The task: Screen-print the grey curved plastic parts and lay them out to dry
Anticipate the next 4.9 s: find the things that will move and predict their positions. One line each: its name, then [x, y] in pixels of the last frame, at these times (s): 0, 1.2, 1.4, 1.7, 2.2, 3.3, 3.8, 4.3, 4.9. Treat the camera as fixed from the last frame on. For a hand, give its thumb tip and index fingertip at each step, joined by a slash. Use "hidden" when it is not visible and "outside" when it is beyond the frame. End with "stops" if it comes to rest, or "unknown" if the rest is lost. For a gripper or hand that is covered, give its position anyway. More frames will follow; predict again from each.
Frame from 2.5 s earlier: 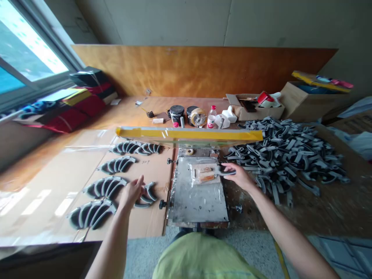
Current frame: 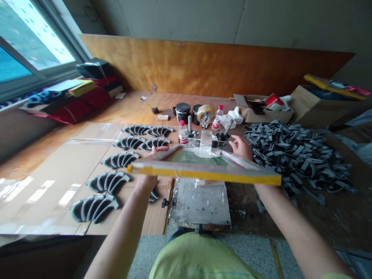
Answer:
screen-printing frame with green mesh: [202, 161] [219, 139] [219, 139] [219, 139] [199, 186] [196, 191] [196, 192] [205, 155] [215, 142]
small ink-covered squeegee: [206, 139] [206, 139] [206, 139] [206, 139] [206, 139] [209, 172] [202, 158] [206, 138] [206, 138]
grey curved plastic part: hidden hidden [240, 184] [204, 176] hidden hidden hidden [207, 174] [179, 197]
left hand: [159, 151]/[166, 155] [132, 207]/[143, 214] unknown

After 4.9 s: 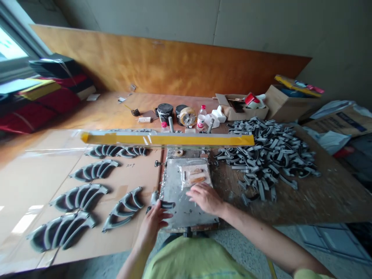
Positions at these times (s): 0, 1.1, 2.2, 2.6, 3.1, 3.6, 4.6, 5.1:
screen-printing frame with green mesh: [174, 141] [174, 141] [174, 141] [174, 141] [189, 141] [185, 177] [185, 192] [185, 193]
small ink-covered squeegee: [188, 139] [188, 139] [188, 139] [188, 139] [188, 139] [188, 139] [195, 171] [188, 156]
grey curved plastic part: [163, 204] [107, 231] hidden hidden hidden hidden hidden hidden
nested bunch of grey curved parts: hidden [124, 210] [137, 167] [134, 165] [132, 167] stops
grey curved plastic part: hidden [239, 182] [234, 171] [191, 175] [187, 176] hidden hidden hidden
left hand: [160, 202]/[165, 207] [110, 229]/[117, 234] [145, 173]/[137, 171] [146, 165]/[139, 162] [120, 142]/[131, 153] [126, 171]/[142, 174] [155, 196]/[155, 191] [151, 195]/[151, 186]
right hand: [193, 197]/[191, 196] [244, 183]/[240, 181] [234, 175]/[234, 174] [197, 178]/[193, 176] [188, 182]/[184, 171] [210, 167]/[207, 163] [201, 172]/[197, 176] [190, 163]/[183, 153]

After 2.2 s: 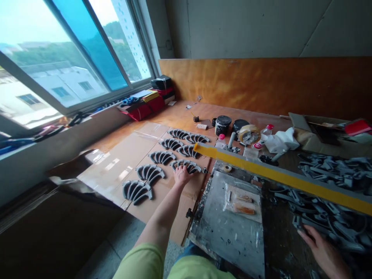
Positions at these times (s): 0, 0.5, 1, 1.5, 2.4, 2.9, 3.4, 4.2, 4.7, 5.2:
screen-printing frame with green mesh: [267, 174] [267, 174] [257, 167] [233, 200] [223, 213] [224, 215] [246, 163] [216, 152] [231, 156] [222, 213]
small ink-covered squeegee: [251, 161] [251, 161] [251, 161] [251, 161] [250, 201] [245, 180] hidden hidden hidden [252, 168]
grey curved plastic part: [302, 226] [241, 201] [236, 199] hidden hidden hidden [244, 201] [208, 203] [184, 204] [184, 204]
grey curved plastic part: hidden hidden hidden hidden hidden hidden hidden outside [237, 202] hidden
left hand: [193, 174]/[187, 169] [196, 168]/[192, 163] [196, 147]/[200, 158] [193, 173]/[200, 179] [199, 203]/[198, 196] [200, 202]/[198, 191] [202, 153]/[207, 158] unknown
right hand: [301, 231]/[300, 229] [245, 206]/[240, 202] [233, 206]/[232, 191] [269, 203]/[263, 196] [254, 203]/[247, 206] [242, 186]/[237, 173] [256, 200]/[256, 195] outside/[319, 278] [237, 203]/[235, 202] [274, 194]/[271, 186]

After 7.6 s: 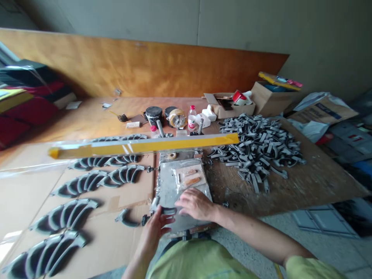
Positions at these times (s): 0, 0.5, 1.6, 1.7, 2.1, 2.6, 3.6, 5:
screen-printing frame with green mesh: [156, 146] [156, 146] [176, 181] [178, 197] [179, 195] [181, 195] [178, 160] [171, 144]
small ink-covered squeegee: [179, 147] [179, 147] [179, 147] [179, 147] [182, 160] [183, 174] [174, 146] [174, 146]
grey curved plastic part: [164, 208] [121, 223] hidden hidden [102, 233] stops
grey curved plastic part: hidden [240, 166] hidden hidden hidden hidden [108, 240] [108, 240]
left hand: [158, 207]/[166, 212] [122, 221]/[124, 237] [114, 182]/[131, 177] [128, 196]/[138, 191] [150, 205]/[148, 197] [150, 205]/[149, 198] [115, 163]/[130, 158] [127, 200]/[127, 211]
right hand: [183, 204]/[181, 199] [237, 168]/[236, 168] [194, 174]/[190, 168] [202, 163]/[197, 158] [185, 161]/[182, 161] [190, 174]/[186, 178] unknown

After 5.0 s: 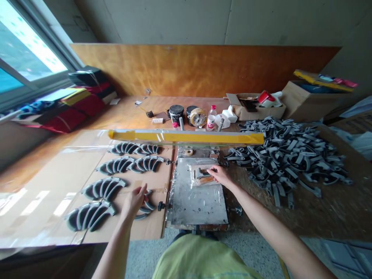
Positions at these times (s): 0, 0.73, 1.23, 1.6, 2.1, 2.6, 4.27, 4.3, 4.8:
screen-printing frame with green mesh: [189, 140] [193, 186] [193, 190] [194, 190] [193, 191] [197, 154] [194, 140] stops
small ink-covered squeegee: [195, 141] [195, 141] [194, 160] [200, 168] [196, 155] [199, 140] stops
grey curved plastic part: [206, 171] hidden hidden hidden hidden [205, 173] [130, 220] [128, 222] [124, 222]
left hand: [148, 184]/[147, 194] [150, 171]/[158, 173] [167, 189]/[166, 183] [167, 188]/[166, 184] [165, 187]/[163, 181] [146, 144]/[156, 148] unknown
right hand: [208, 171]/[209, 172] [220, 162]/[225, 157] [202, 163]/[199, 164] [208, 171]/[204, 174] [200, 160]/[195, 150] [214, 167]/[215, 163] [194, 172]/[196, 168] [194, 172]/[196, 166] [192, 182]/[192, 167]

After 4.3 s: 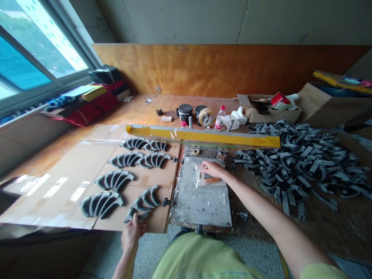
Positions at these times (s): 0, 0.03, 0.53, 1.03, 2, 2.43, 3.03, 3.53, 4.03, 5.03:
screen-printing frame with green mesh: [202, 140] [202, 140] [202, 140] [199, 180] [198, 190] [197, 190] [199, 179] [207, 141] stops
small ink-covered squeegee: [208, 141] [208, 141] [208, 141] [208, 141] [206, 176] [205, 175] [207, 143] hidden hidden hidden
grey curved plastic part: [206, 173] [206, 173] [203, 174] hidden hidden hidden hidden [208, 174] [153, 209] [129, 219]
right hand: [200, 172]/[202, 169] [200, 172]/[202, 166] [197, 182]/[198, 166] [226, 161]/[221, 155] [214, 178]/[208, 181] [211, 175]/[206, 177] [225, 150]/[226, 146] [216, 177]/[214, 176] [215, 186]/[211, 179] [242, 181]/[240, 174]

